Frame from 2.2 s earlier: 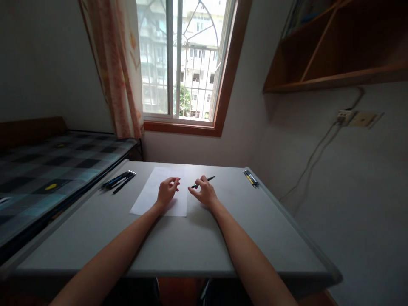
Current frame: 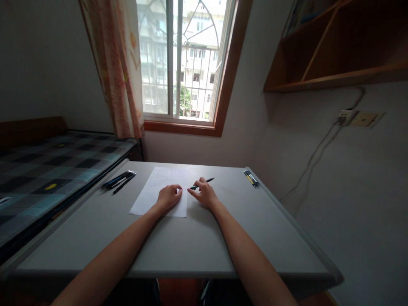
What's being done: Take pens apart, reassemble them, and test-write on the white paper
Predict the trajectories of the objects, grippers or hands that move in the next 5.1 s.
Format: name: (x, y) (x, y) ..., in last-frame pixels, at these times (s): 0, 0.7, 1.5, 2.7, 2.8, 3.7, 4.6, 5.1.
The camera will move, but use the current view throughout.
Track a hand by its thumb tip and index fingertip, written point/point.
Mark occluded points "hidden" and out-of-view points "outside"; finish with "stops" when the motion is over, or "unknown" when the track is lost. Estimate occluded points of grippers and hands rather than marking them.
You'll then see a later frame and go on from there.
white sheet of paper: (163, 190) (163, 190) (163, 190) (192, 193) (193, 192) (196, 195) stops
left hand: (182, 191)/(181, 191) (182, 191)/(182, 191) (182, 190)/(182, 190) (180, 191)/(180, 187) (182, 193)/(181, 187) (188, 199)/(185, 188) stops
right hand: (189, 191)/(194, 190) (188, 192)/(194, 190) (189, 192)/(194, 189) (192, 187)/(196, 186) (193, 184)/(199, 181) (202, 178)/(200, 178) (199, 185)/(197, 188) (199, 185)/(197, 189)

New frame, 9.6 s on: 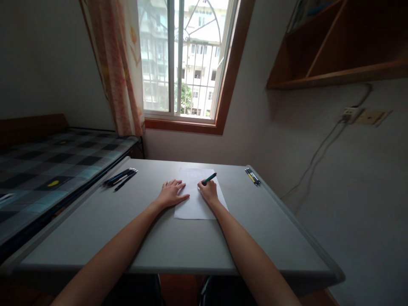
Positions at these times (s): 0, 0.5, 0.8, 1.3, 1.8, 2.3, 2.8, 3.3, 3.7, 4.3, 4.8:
green and black pen: (207, 179) (207, 179) (209, 180) (208, 179) (208, 179) (210, 179) (209, 180) (209, 180) (209, 179) (210, 179) (216, 179)
right hand: (201, 183)/(199, 186) (201, 183)/(199, 186) (202, 182)/(200, 186) (201, 183)/(199, 186) (201, 183)/(200, 187) (203, 182)/(201, 186) (202, 183)/(201, 186) (202, 183)/(201, 187) (202, 183)/(200, 186) (202, 183)/(201, 187) (208, 178)/(205, 182)

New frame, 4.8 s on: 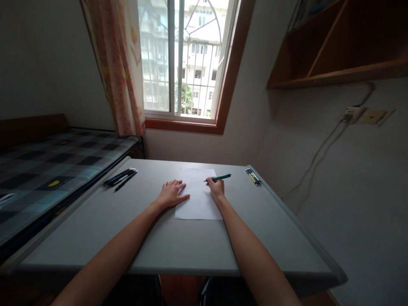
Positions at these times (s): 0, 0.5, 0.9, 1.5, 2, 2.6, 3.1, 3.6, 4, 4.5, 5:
green and black pen: (217, 178) (218, 177) (212, 178) (207, 180) (210, 178) (221, 179) (219, 179) (218, 178) (218, 179) (217, 179) (227, 178)
right hand: (209, 178)/(206, 182) (209, 176)/(207, 178) (204, 180)/(203, 181) (200, 185)/(199, 188) (204, 184)/(203, 187) (214, 174)/(212, 174) (213, 174)/(210, 175) (212, 174)/(209, 175) (212, 175)/(209, 176) (211, 175)/(208, 176) (221, 171)/(219, 172)

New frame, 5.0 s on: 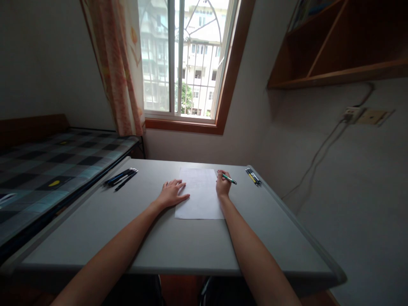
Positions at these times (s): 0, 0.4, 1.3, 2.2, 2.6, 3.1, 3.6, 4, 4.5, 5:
green and black pen: (227, 178) (223, 177) (221, 181) (216, 177) stops
left hand: (188, 196)/(186, 184) (183, 189)/(182, 183) stops
right hand: (220, 171)/(218, 172) (222, 171)/(217, 171) (235, 173)/(222, 173) (233, 174)/(219, 177) stops

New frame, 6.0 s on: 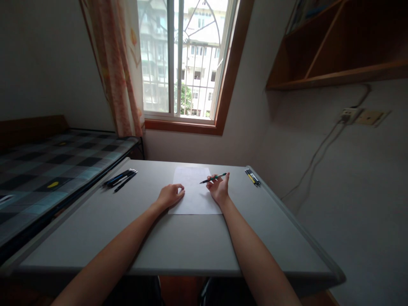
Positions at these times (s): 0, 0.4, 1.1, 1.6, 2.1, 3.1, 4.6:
green and black pen: (214, 178) (214, 178) (212, 179) (212, 179) (212, 179) (211, 179) (215, 169)
right hand: (229, 173)/(216, 178) (229, 173)/(217, 178) (227, 174)/(217, 178) (227, 174)/(217, 178) (227, 173)/(217, 178) (227, 174)/(217, 178) (226, 167)/(221, 170)

